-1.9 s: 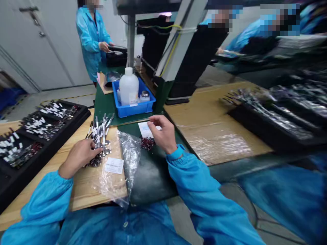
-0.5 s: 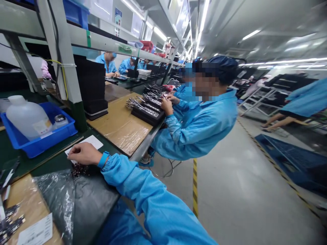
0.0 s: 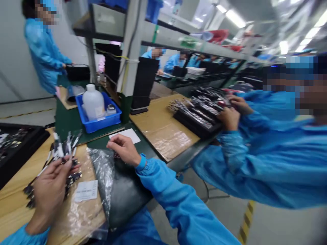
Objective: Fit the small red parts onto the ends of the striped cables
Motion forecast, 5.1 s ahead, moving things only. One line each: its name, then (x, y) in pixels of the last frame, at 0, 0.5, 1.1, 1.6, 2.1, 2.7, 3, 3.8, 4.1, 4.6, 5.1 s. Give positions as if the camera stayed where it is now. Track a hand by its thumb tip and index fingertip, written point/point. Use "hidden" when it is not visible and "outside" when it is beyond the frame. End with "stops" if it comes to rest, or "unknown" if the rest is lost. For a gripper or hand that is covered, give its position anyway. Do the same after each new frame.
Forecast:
black-and-white striped cable: hidden (68, 161) (75, 160) (81, 163) (83, 161) (79, 160) (80, 160) (82, 161) (82, 161) (81, 164) (79, 163)
small red part: hidden (102, 149) (97, 161) (93, 168) (88, 171) (90, 168) stops
right hand: (107, 143)/(109, 144) (101, 150)/(104, 151) (97, 158)/(102, 158) (93, 164)/(97, 164) (91, 173)/(88, 165) (93, 168)/(92, 169) (92, 169)/(91, 170) (93, 169)/(92, 171) (93, 168)/(93, 171) (93, 166)/(93, 168) (93, 166)/(93, 167)

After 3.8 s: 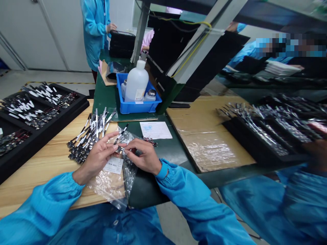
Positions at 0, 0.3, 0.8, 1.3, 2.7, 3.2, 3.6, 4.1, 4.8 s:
black-and-white striped cable: (118, 140) (118, 139) (117, 142) (115, 141) (117, 150) (117, 151) hidden hidden (113, 144)
left hand: (120, 146)/(119, 133) (120, 146)/(119, 133) (123, 148)/(122, 147) (121, 147)/(123, 146) (125, 156)/(128, 149) (126, 156)/(128, 151) unknown
right hand: (127, 151)/(125, 152) (127, 150)/(126, 153) (128, 148)/(127, 150) (127, 148)/(126, 149) (131, 148)/(133, 139) (130, 148)/(131, 142) (123, 150)/(129, 133) (120, 144)/(123, 146) (139, 143)/(136, 144)

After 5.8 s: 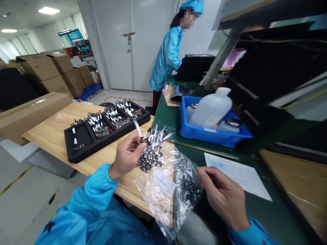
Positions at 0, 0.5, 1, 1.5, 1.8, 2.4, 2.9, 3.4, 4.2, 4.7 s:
black-and-white striped cable: (139, 133) (74, 136) (75, 140) stops
clear plastic bag with label: (170, 187) (170, 187) (170, 187) (170, 187) (170, 187) (170, 187) (170, 187) (168, 183) (163, 177) (162, 177)
left hand: (144, 144)/(143, 132) (77, 137)/(72, 130) (76, 140)/(71, 137) (125, 152)/(126, 150) (153, 157)/(152, 161) (161, 165)/(155, 162) (164, 162)/(155, 160) (154, 144)/(149, 144) (153, 151)/(153, 151) (149, 142)/(148, 141)
right hand: (199, 172)/(197, 173) (196, 174)/(195, 173) (195, 173)/(194, 173) (206, 171)/(204, 173) (221, 168)/(217, 170) (231, 165)/(227, 168) (203, 174)/(200, 171) (187, 175)/(184, 163) (162, 196)/(160, 170) (223, 175)/(217, 176)

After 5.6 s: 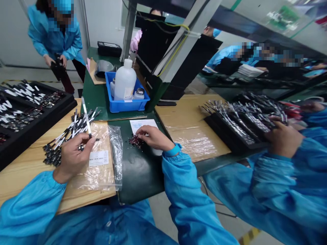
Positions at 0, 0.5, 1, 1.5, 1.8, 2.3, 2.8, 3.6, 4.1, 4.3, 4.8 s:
black-and-white striped cable: (88, 129) (85, 132) (73, 127) (66, 126) (76, 131) (96, 134) (103, 137) (105, 139) stops
small red part: hidden (130, 142) (136, 135) (133, 132) (126, 136) (117, 143) (112, 148) stops
left hand: (93, 140)/(91, 141) (91, 135)/(88, 138) (80, 133)/(75, 141) (77, 138)/(75, 142) (83, 140)/(81, 142) (101, 139)/(98, 140) (109, 145)/(103, 143) (111, 147)/(104, 143) (111, 148)/(106, 145) (111, 148)/(107, 146) (111, 149)/(107, 148)
right hand: (139, 137)/(136, 136) (132, 140)/(133, 142) (136, 131)/(139, 132) (132, 134)/(135, 131) (126, 138)/(127, 136) (118, 145)/(117, 146) (114, 149)/(112, 150) stops

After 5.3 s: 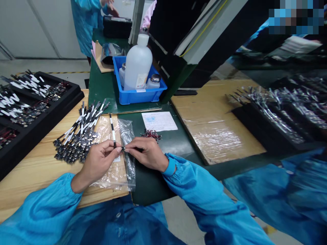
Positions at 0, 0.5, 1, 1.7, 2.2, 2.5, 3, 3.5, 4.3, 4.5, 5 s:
black-and-white striped cable: (114, 138) (114, 139) (110, 138) (111, 143) (111, 152) (112, 153) (109, 154) (100, 133) outside outside outside
small red part: (124, 148) (124, 149) (121, 145) (125, 147) (128, 149) (128, 150) (126, 151) (115, 140) hidden hidden hidden
left hand: (122, 149)/(121, 149) (121, 150)/(122, 151) (120, 145)/(118, 146) (120, 152)/(121, 148) (124, 157)/(126, 153) (125, 158)/(126, 156) (125, 157)/(128, 155) (111, 143)/(114, 136) outside outside (37, 157)/(45, 154)
right hand: (126, 150)/(124, 150) (126, 150)/(125, 150) (131, 147)/(132, 135) (129, 148)/(128, 142) (132, 147)/(132, 135) (133, 147)/(133, 135) (132, 147)/(131, 141) (134, 145)/(132, 138) (131, 150)/(129, 150) (130, 150)/(129, 151) (135, 146)/(132, 147)

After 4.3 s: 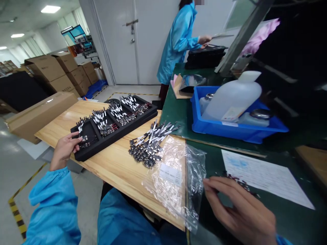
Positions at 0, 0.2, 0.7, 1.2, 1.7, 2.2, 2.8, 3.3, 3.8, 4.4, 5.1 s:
black-and-white striped cable: hidden hidden hidden hidden (156, 135) (172, 153) (189, 169) (198, 171) (194, 172) (193, 171) (191, 169)
small red part: hidden hidden hidden hidden hidden hidden (228, 172) (202, 177) (198, 180) (197, 178) hidden
left hand: (84, 138)/(81, 132) (84, 139)/(80, 135) (130, 146)/(131, 147) (157, 151)/(145, 151) (161, 144)/(154, 145) (174, 165)/(167, 165) (177, 169)/(183, 165) (197, 183)/(205, 180) (195, 182)/(199, 183) (193, 178)/(196, 182) (190, 171)/(187, 177)
right hand: (205, 185)/(204, 184) (204, 185)/(203, 184) (214, 183)/(211, 181) (283, 172)/(276, 168) (232, 183)/(229, 181) (213, 189)/(215, 189) (231, 171)/(231, 174) (205, 183)/(202, 166) (200, 185)/(196, 170) (201, 185)/(195, 172) (198, 186)/(199, 169)

